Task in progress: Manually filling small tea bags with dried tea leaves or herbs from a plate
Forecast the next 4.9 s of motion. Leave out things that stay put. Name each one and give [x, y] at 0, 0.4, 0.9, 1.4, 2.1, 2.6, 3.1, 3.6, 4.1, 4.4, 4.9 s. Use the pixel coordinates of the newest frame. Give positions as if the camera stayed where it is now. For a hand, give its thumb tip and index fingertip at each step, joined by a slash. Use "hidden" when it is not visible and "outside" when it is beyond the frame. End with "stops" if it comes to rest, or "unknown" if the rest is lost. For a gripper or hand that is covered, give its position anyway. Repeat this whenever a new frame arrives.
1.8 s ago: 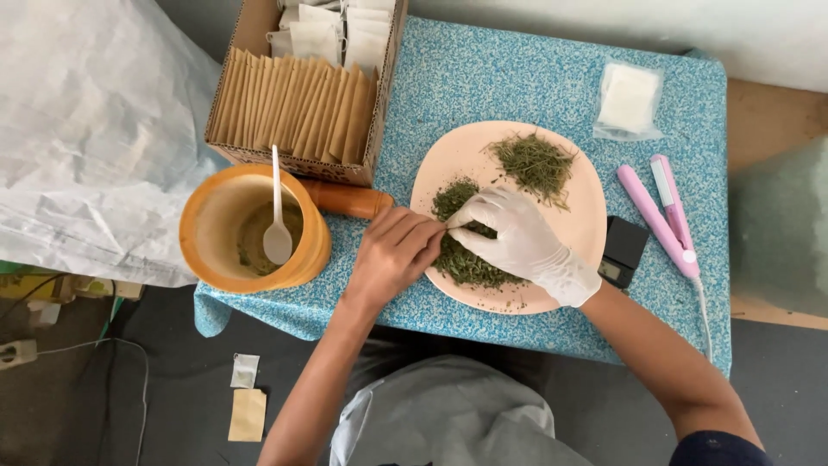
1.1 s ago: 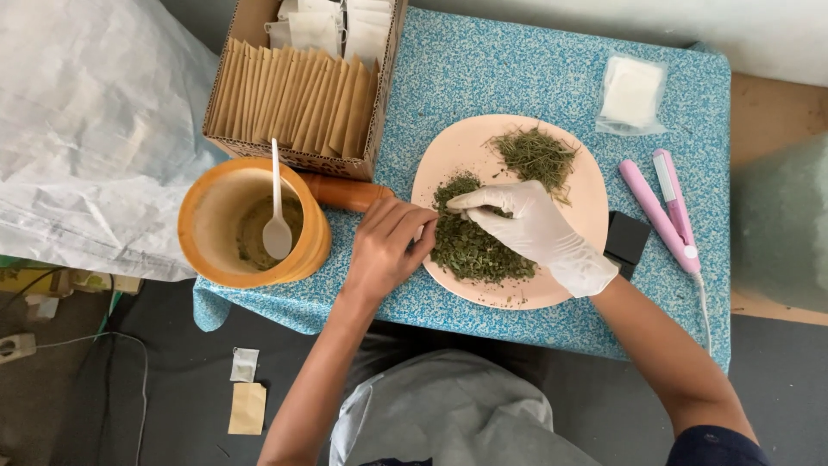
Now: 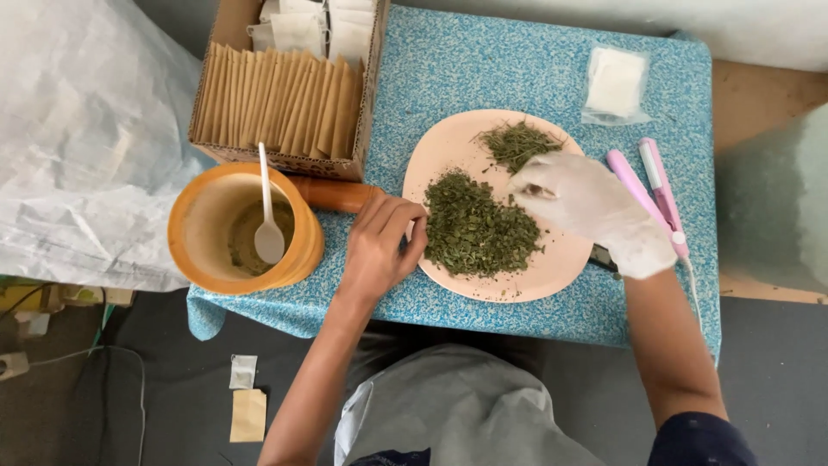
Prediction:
thin dried herb stem: hidden hidden [497, 235] [451, 239] [451, 238] [451, 233] [440, 229] [507, 159] [552, 123] hidden hidden
left hand: [420, 216]/[425, 217] [429, 217]/[434, 219] [451, 240]/[451, 241] [444, 239]/[448, 239] [445, 239]/[447, 240] [443, 238]/[447, 238] [437, 230]/[441, 233] [438, 231]/[441, 220] [435, 222]/[436, 226] [445, 227]/[452, 219] [446, 231]/[453, 220]
right hand: [513, 191]/[507, 191] [525, 235]/[536, 230] [501, 237]/[506, 233] [461, 235]/[460, 235] [463, 235]/[462, 232] [465, 234]/[465, 230] [444, 228]/[449, 234] [511, 165]/[514, 167] [557, 131]/[562, 127] [531, 177]/[528, 161] [516, 224]/[510, 219]

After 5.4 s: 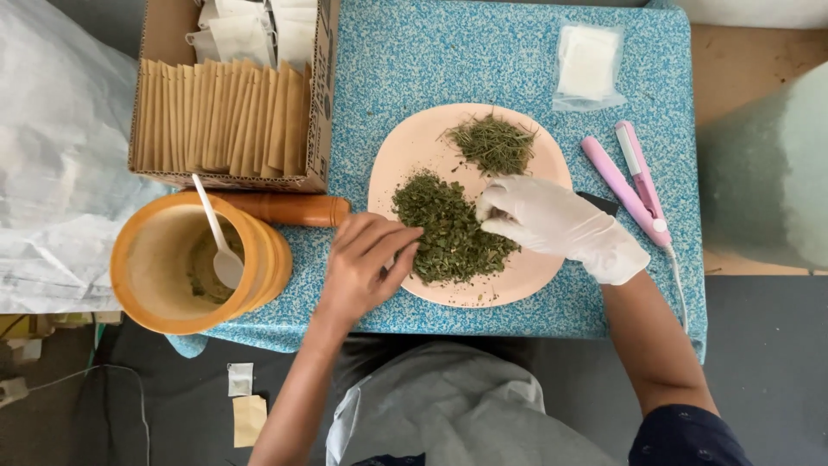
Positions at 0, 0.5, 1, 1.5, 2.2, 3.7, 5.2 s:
thin dried herb stem: [480, 224] [467, 236] [446, 231] [502, 152] hidden hidden hidden
left hand: [414, 243]/[422, 235] [457, 244]/[461, 241] [439, 242]/[440, 245] [426, 236]/[428, 229] [420, 240]/[433, 227] [436, 256]/[436, 242] [403, 227]/[409, 221]
right hand: [480, 221]/[483, 224] [468, 236]/[478, 228] [456, 249]/[457, 228] [510, 156]/[517, 149] [528, 162]/[529, 156] [477, 176]/[477, 186] [433, 206]/[437, 201]

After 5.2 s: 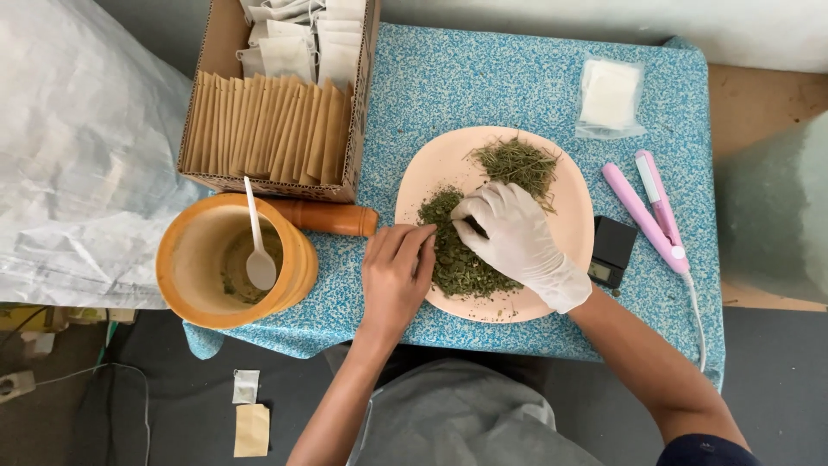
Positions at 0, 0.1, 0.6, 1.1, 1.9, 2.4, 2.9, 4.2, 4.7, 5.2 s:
right hand: [456, 218]/[461, 214] [463, 218]/[465, 207] [449, 215]/[454, 210] [444, 222]/[445, 207] [435, 229]/[440, 225] [437, 230]/[446, 225] [435, 236]/[445, 231] [435, 232]/[438, 230] [449, 223]/[449, 227] [529, 154]/[528, 142]

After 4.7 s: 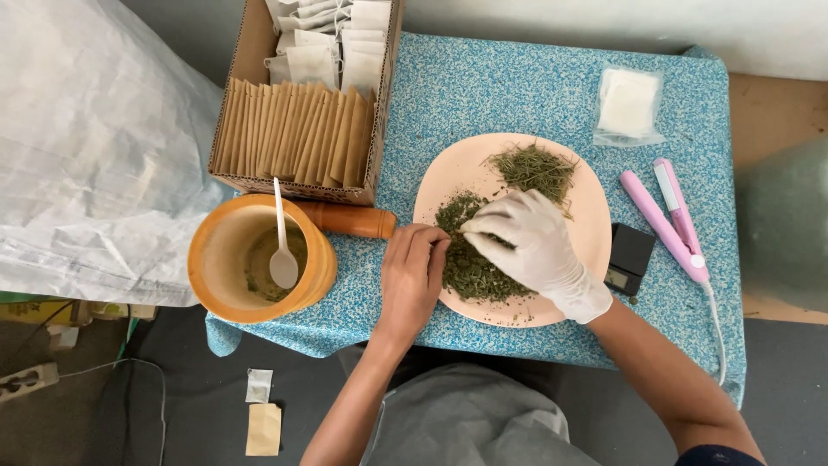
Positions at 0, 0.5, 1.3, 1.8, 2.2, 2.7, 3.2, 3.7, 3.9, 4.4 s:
thin dried herb stem: hidden hidden hidden [489, 239] [475, 248] [471, 245] [489, 216] hidden hidden hidden
left hand: [444, 238]/[446, 242] [443, 239]/[446, 240] [466, 248]/[454, 233] [470, 253]/[465, 236] [466, 254]/[473, 239] [473, 263]/[467, 253] [450, 244]/[456, 240] [447, 242]/[448, 244] stops
right hand: [467, 228]/[467, 232] [548, 161]/[547, 150] [512, 232]/[512, 219] [489, 241]/[492, 236] [484, 248]/[484, 251] [476, 247]/[475, 245] [492, 222]/[491, 215] [515, 206]/[521, 199] [525, 238]/[523, 235] [508, 260]/[509, 245]

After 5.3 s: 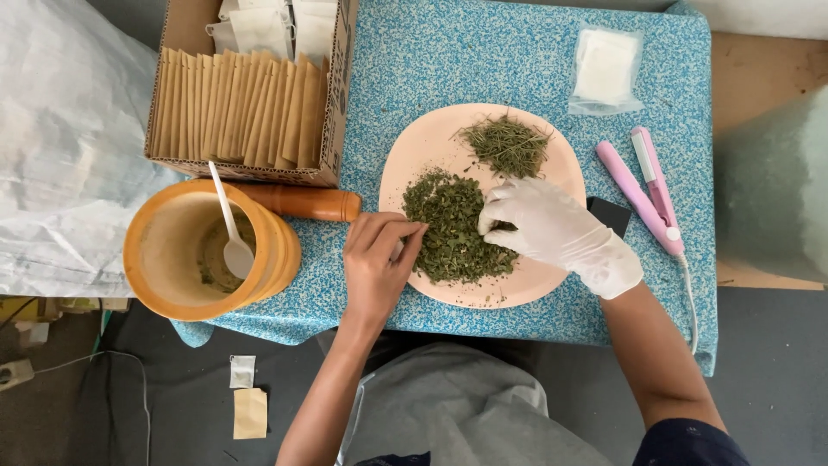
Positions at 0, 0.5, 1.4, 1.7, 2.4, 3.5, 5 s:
thin dried herb stem: [483, 234] [455, 244] [446, 234] [443, 230] [445, 226] hidden hidden
left hand: [421, 225]/[420, 229] [447, 249]/[450, 250] [433, 235]/[434, 235] [431, 234]/[434, 235] [432, 236]/[434, 237] [432, 237]/[433, 237] [436, 240]/[435, 229]
right hand: [484, 236]/[481, 223] [460, 241]/[464, 234] [458, 233]/[460, 226] [456, 230]/[452, 222] [454, 229]/[444, 217] [456, 231]/[441, 218] [540, 118]/[538, 98]

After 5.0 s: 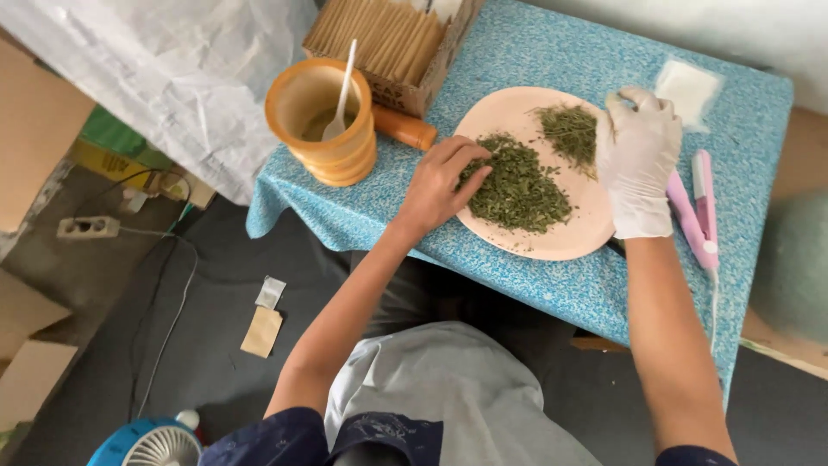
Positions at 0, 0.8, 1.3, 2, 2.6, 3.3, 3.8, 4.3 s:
left hand: [488, 165]/[490, 157] [491, 168]/[498, 156] [485, 173]/[491, 159] [490, 178]/[494, 165] stops
right hand: [606, 109]/[609, 94] [557, 191]/[575, 188] [565, 186]/[577, 188] [564, 202]/[570, 193] [549, 200]/[550, 206] [542, 195]/[545, 197] [558, 189]/[559, 188] [540, 204]/[550, 208]

